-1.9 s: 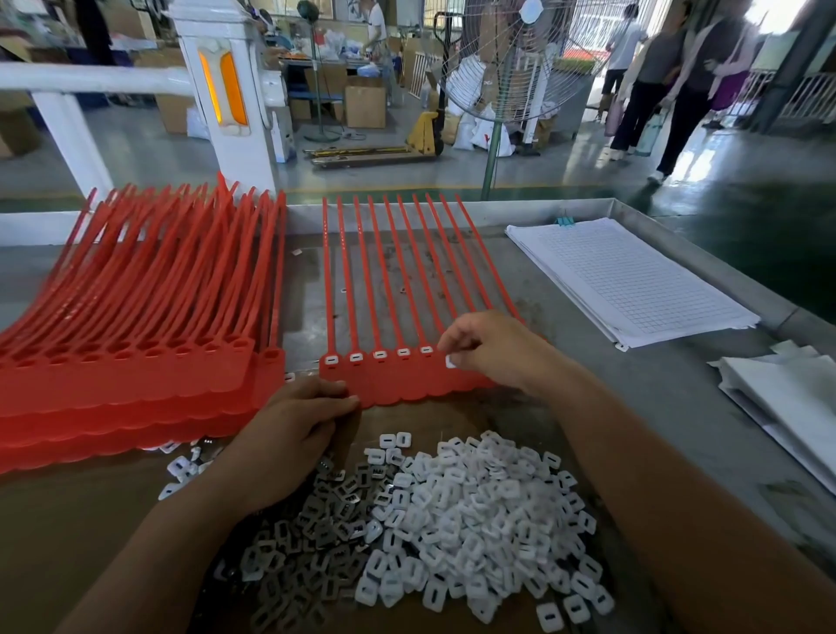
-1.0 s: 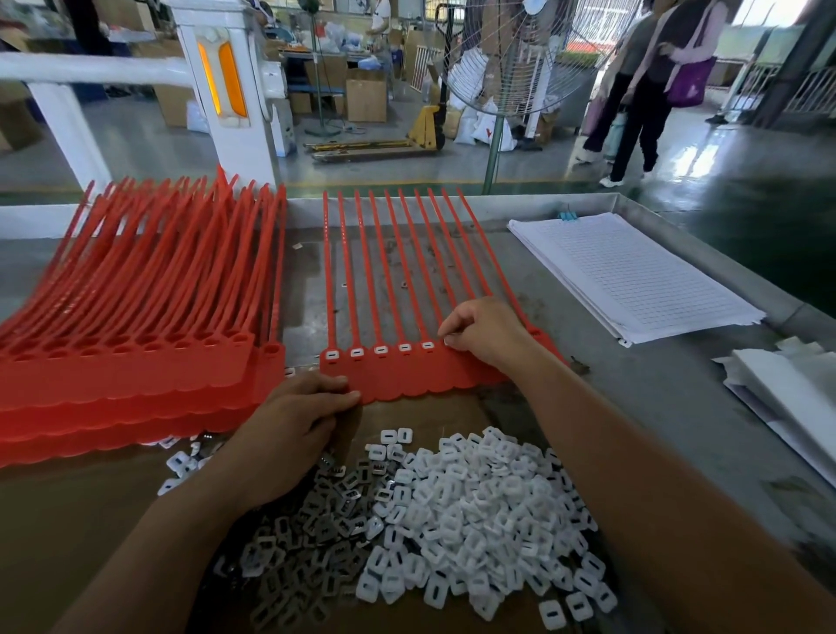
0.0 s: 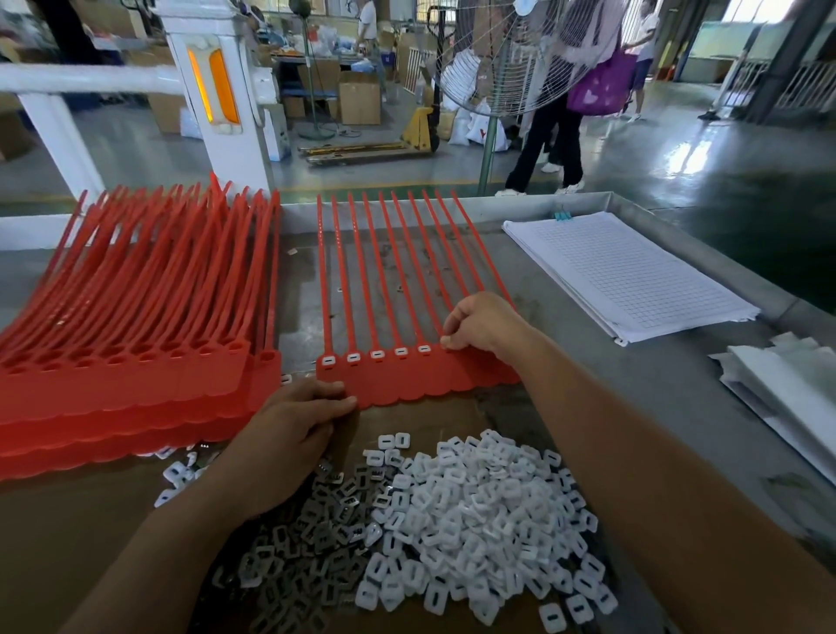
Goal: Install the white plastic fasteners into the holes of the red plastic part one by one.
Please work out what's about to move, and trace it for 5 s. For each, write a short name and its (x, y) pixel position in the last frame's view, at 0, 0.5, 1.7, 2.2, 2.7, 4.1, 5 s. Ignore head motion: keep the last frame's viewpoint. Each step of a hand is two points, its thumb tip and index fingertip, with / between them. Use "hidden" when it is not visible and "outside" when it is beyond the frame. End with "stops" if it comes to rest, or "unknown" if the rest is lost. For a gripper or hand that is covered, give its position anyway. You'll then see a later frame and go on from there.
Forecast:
white plastic fastener: hidden hidden (486, 396) (486, 351) (464, 345) stops
right hand: (438, 343)/(438, 335) (446, 375)/(442, 369) (480, 403)/(479, 389) (482, 350)/(477, 344) (459, 340)/(457, 341) (473, 355)/(467, 350) (484, 399)/(492, 398)

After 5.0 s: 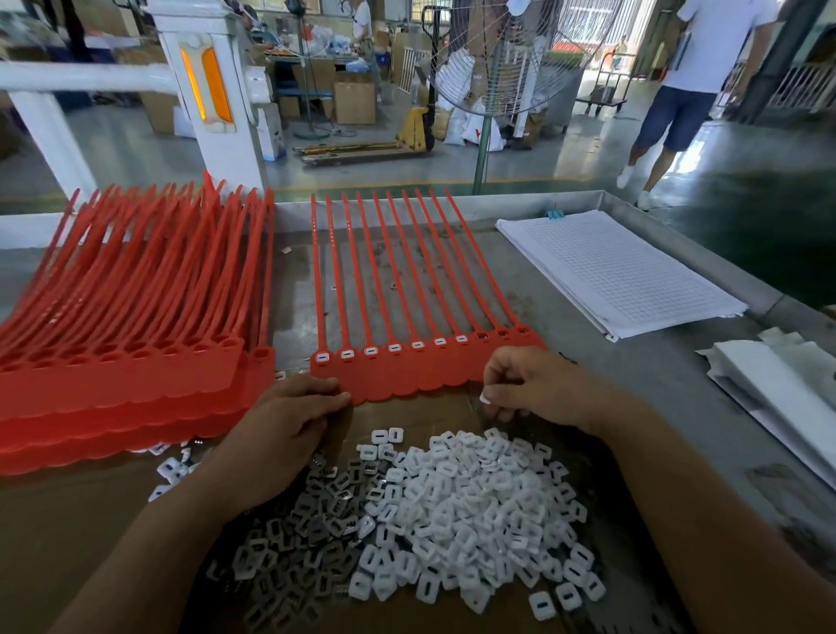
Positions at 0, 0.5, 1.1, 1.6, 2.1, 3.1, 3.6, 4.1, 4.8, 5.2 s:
white plastic fastener: (485, 399) (487, 380) (483, 332) stops
white plastic fastener: hidden hidden hidden hidden hidden (488, 431) (491, 400) (498, 365) (502, 327) (500, 329)
right hand: (476, 392)/(484, 392) (487, 388)/(476, 373) (481, 325)/(479, 327) (477, 332)/(477, 332) (476, 331)/(470, 322) (477, 432)/(475, 420) (481, 389)/(485, 398) (491, 358)/(490, 360) (500, 321)/(495, 321) (497, 329)/(492, 322)

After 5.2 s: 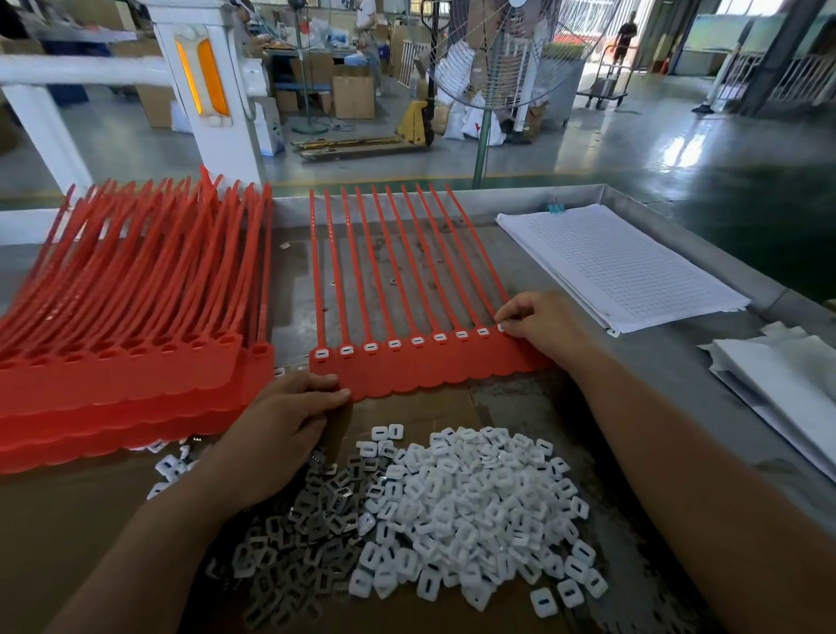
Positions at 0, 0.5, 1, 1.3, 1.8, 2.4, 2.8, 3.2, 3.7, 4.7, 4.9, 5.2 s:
red plastic seal strip: (415, 333) (415, 333) (415, 333) (415, 333) (415, 333) (415, 333) (415, 333) (415, 333) (415, 333) (406, 335) (400, 322) (389, 292)
white plastic fastener: (439, 337) (439, 337) (439, 337) (439, 337) (439, 337) (439, 337) (439, 337) (439, 337) (439, 337) (439, 337) (419, 325) (404, 300)
white plastic fastener: (461, 335) (461, 335) (461, 335) (461, 335) (461, 335) (461, 335) (461, 335) (461, 335) (461, 335) (461, 335) (442, 319) (424, 297)
white plastic fastener: (482, 332) (482, 332) (482, 332) (482, 332) (482, 332) (482, 332) (482, 332) (482, 332) (482, 332) (482, 332) (463, 313) (444, 295)
white plastic fastener: (502, 327) (502, 327) (503, 329) (503, 329) (503, 329) (503, 329) (503, 329) (503, 329) (503, 329) (503, 329) (484, 307) (464, 290)
white plastic fastener: hidden hidden hidden hidden (485, 429) (514, 346) (528, 324) (524, 324) (521, 322) (516, 316) (505, 300) (484, 285)
left hand: (322, 399)/(354, 371) (325, 398)/(356, 372) (326, 399)/(355, 371) (326, 398)/(355, 370) (322, 398)/(354, 371) (322, 397)/(354, 368) (324, 398)/(355, 371) (323, 398)/(355, 370) (323, 399)/(354, 371) (323, 391)/(340, 357) (323, 392)/(333, 356) (328, 394)/(342, 371)
right hand: (499, 327)/(493, 320) (498, 331)/(494, 315) (511, 325)/(497, 317) (496, 362)/(486, 354) (477, 433)/(477, 424) (512, 345)/(500, 339) (524, 321)/(519, 319) (520, 324)/(515, 321) (519, 329)/(519, 316) (516, 341)/(521, 343) (506, 325)/(510, 324) (485, 307)/(481, 306)

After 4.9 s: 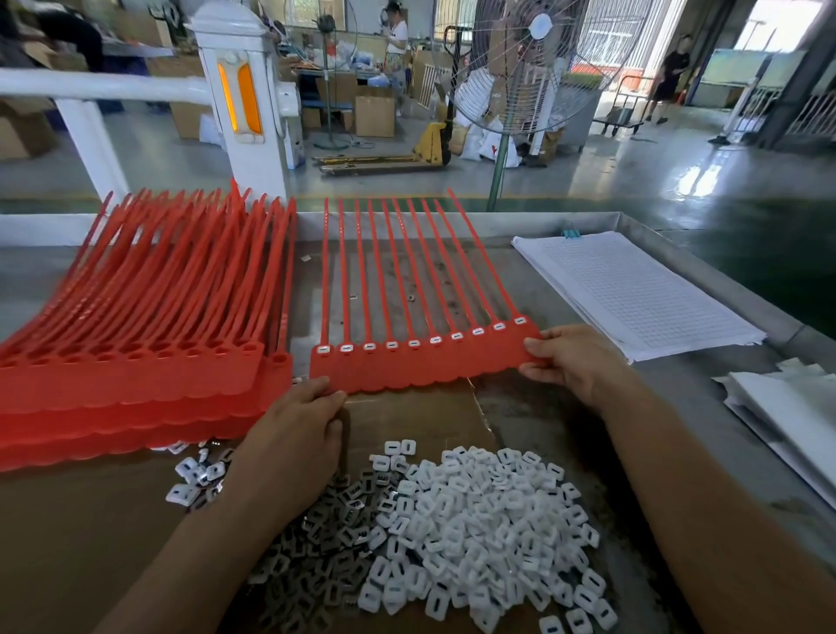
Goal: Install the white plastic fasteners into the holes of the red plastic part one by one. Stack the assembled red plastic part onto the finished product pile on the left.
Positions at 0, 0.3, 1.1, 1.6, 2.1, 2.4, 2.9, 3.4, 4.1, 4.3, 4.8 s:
red plastic seal strip: (415, 336) (407, 307) stops
red plastic seal strip: (136, 345) (136, 345) (136, 345) (118, 349) (222, 329) (363, 300) (428, 332) (434, 343) stops
white plastic fastener: (435, 340) (421, 315) stops
white plastic fastener: (457, 336) (440, 313) stops
white plastic fastener: (478, 331) (460, 312) stops
white plastic fastener: (499, 325) (479, 308) stops
white plastic fastener: (520, 320) (499, 304) stops
left hand: (339, 401)/(350, 366) (343, 403)/(357, 382) (343, 404)/(356, 397) (330, 408)/(325, 392) (334, 376)/(330, 365) (288, 346)/(308, 358) (326, 391)/(329, 333) (330, 391)/(344, 363) (348, 400)/(355, 372) stops
right hand: (519, 344)/(524, 344) (499, 326)/(495, 325) (346, 350)/(340, 355) (204, 379)/(257, 372) (350, 294)/(354, 272) (488, 317)/(495, 297) (536, 362)/(544, 344) (534, 369)/(544, 361) (535, 364)/(545, 343) (493, 361)/(492, 352) (384, 449)/(373, 442)

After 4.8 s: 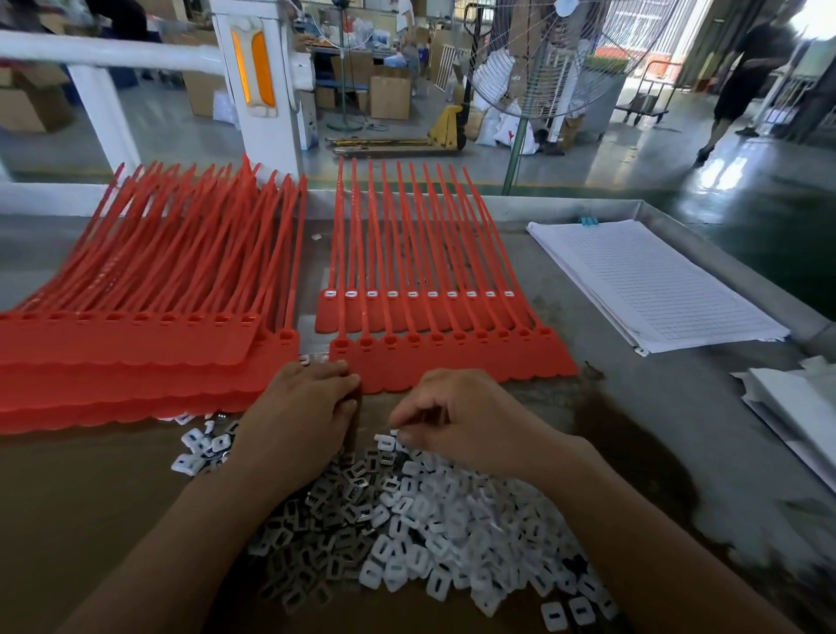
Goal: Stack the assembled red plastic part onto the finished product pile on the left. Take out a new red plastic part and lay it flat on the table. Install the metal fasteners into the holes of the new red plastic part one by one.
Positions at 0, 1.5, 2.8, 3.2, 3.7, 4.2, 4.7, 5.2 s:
small metal fastener: (395, 433) (413, 416) (343, 347) (343, 345) (344, 342) (345, 346) stops
left hand: (357, 382)/(368, 350) (362, 381)/(376, 356) (358, 392)/(372, 375) (357, 391)/(371, 373) (354, 389)/(368, 376) (351, 392)/(366, 385) (334, 394)/(363, 378) (341, 399)/(367, 399)
right hand: (389, 430)/(378, 422) (407, 408)/(396, 400) (341, 337)/(336, 340) (341, 336)/(337, 344) (339, 343)/(339, 336) (342, 338)/(340, 334) (340, 450)/(339, 440) (357, 414)/(348, 418)

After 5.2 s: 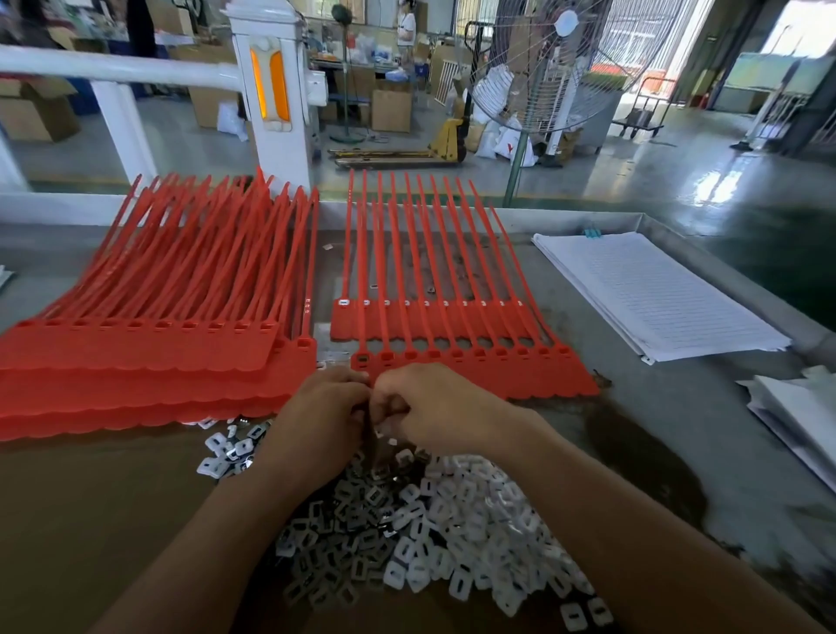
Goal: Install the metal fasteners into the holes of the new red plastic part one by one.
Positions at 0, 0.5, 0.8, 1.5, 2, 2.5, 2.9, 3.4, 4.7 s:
small metal fastener: (380, 433) (402, 353) (387, 349) stops
left hand: (358, 403)/(383, 404) (362, 393)/(384, 375) stops
right hand: (377, 417)/(367, 421) (409, 352)/(390, 351) (394, 346)/(382, 343) (388, 345)/(376, 347) (386, 349)/(392, 343) (383, 348)/(380, 340) (378, 457)/(367, 443) (381, 446)/(384, 451) (407, 345)/(401, 352)

